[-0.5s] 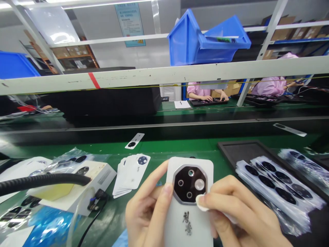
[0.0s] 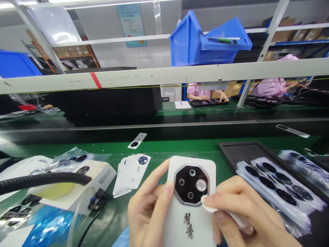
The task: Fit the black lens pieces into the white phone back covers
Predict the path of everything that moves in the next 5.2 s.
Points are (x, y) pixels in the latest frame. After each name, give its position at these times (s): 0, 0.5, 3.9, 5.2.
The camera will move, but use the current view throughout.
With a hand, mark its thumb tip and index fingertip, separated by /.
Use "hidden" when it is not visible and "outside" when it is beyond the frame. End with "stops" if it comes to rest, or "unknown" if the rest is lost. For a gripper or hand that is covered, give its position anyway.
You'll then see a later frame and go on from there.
white phone back cover: (190, 211) (189, 209) (193, 212) (191, 221)
small white wiping cloth: hidden (195, 197) (229, 199) hidden
left hand: (176, 178)/(169, 163) (177, 178)/(171, 165) (177, 178)/(173, 161) (195, 169)/(191, 166)

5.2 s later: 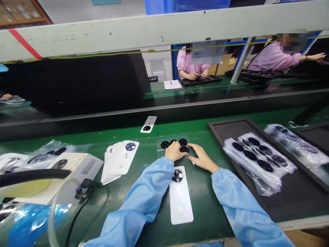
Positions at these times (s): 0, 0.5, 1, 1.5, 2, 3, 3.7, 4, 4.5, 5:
black octagonal lens piece: (184, 150) (185, 149) (186, 148) (182, 143) (170, 145) (160, 154) (176, 173) stops
left hand: (185, 150)/(181, 147) (185, 149)/(181, 145) (188, 149)/(185, 144) (183, 144)/(182, 144) (167, 143)/(169, 139) (156, 151)/(161, 146) (178, 182)/(178, 163) (179, 182)/(179, 163) (179, 182)/(179, 162) (179, 181)/(178, 159)
right hand: (190, 157)/(187, 145) (190, 157)/(186, 146) (190, 156)/(187, 145) (190, 156)/(189, 144) (190, 155)/(189, 144) (185, 173)/(181, 159) (181, 191)/(178, 165) stops

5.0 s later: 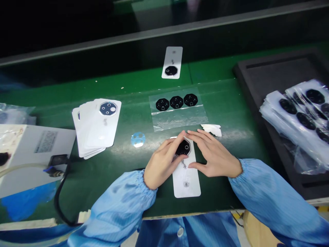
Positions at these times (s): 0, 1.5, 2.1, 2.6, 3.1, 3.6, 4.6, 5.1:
black octagonal lens piece: (182, 147) (184, 149) (184, 146) (183, 146) (183, 149) (182, 151) (182, 154) (179, 171)
right hand: (188, 164)/(185, 133) (189, 165)/(184, 146) (189, 164)/(184, 137) (189, 164)/(184, 136) (189, 164)/(184, 136) (189, 164)/(185, 136) (185, 167)/(177, 152) (189, 155)/(188, 132)

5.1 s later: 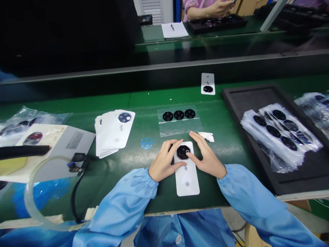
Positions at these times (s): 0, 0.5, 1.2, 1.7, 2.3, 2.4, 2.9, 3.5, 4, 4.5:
white phone back cover: (186, 169) (181, 166) (185, 86) (180, 84) stops
white phone back cover: (120, 129) (120, 129) (120, 129) (120, 129) (118, 127) (116, 126) (181, 172) (186, 175) stops
black octagonal lens piece: (183, 152) (190, 151) (191, 75) (177, 76) stops
blue protective film: (124, 117) (124, 117) (124, 117) (123, 116) (121, 115) (118, 113) (182, 153) stops
left hand: (185, 162)/(183, 140) (179, 148)/(175, 139) (175, 90)/(171, 89) (144, 103)/(137, 100) (115, 121)/(110, 119) (111, 118)/(107, 117) (180, 163)/(164, 142) (180, 147)/(182, 147) (181, 146)/(183, 147) (178, 148)/(181, 148)
right hand: (188, 155)/(188, 136) (186, 153)/(187, 138) (204, 139)/(209, 125) (197, 144)/(197, 130) (197, 146)/(195, 133) (197, 147)/(195, 134) (185, 169)/(187, 139) (187, 172)/(183, 142) unknown

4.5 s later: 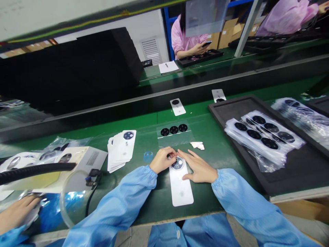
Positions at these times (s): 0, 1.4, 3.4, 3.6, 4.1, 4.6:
white phone back cover: (180, 180) (180, 180) outside outside outside (140, 213)
blue protective film: (177, 163) (148, 157) stops
left hand: (174, 158)/(177, 157) (143, 154)/(143, 154) outside outside outside (140, 191)/(131, 174)
right hand: (184, 180)/(177, 150) (183, 180)/(179, 148) (183, 166)/(180, 151) (183, 166)/(180, 151) (182, 167)/(179, 153) (205, 152)/(205, 144)

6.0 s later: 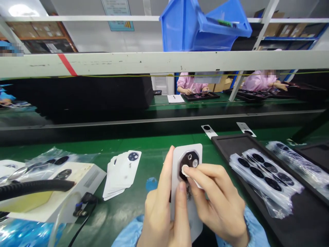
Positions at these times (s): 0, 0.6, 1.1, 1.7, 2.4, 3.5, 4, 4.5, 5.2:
white phone back cover: (187, 192) (190, 200) (190, 202) (185, 200) (189, 205) (190, 205) (191, 208) (192, 206) (194, 204)
small white wiping cloth: (191, 176) (217, 182) (223, 197) (192, 187) (226, 197) (202, 192) (228, 200) (227, 200) (192, 181)
left hand: (180, 180)/(167, 151) (182, 181)/(163, 153) (179, 178)/(164, 153) (180, 178)/(160, 153) (177, 175)/(167, 155) (178, 180)/(166, 159) (173, 176)/(167, 158) unknown
right hand: (192, 180)/(184, 169) (212, 182)/(203, 176) (213, 191)/(207, 189) (198, 193)/(185, 183) (213, 190)/(209, 190) (205, 192)/(193, 191) (218, 194)/(214, 196) (220, 191)/(214, 194) (201, 189)/(188, 180)

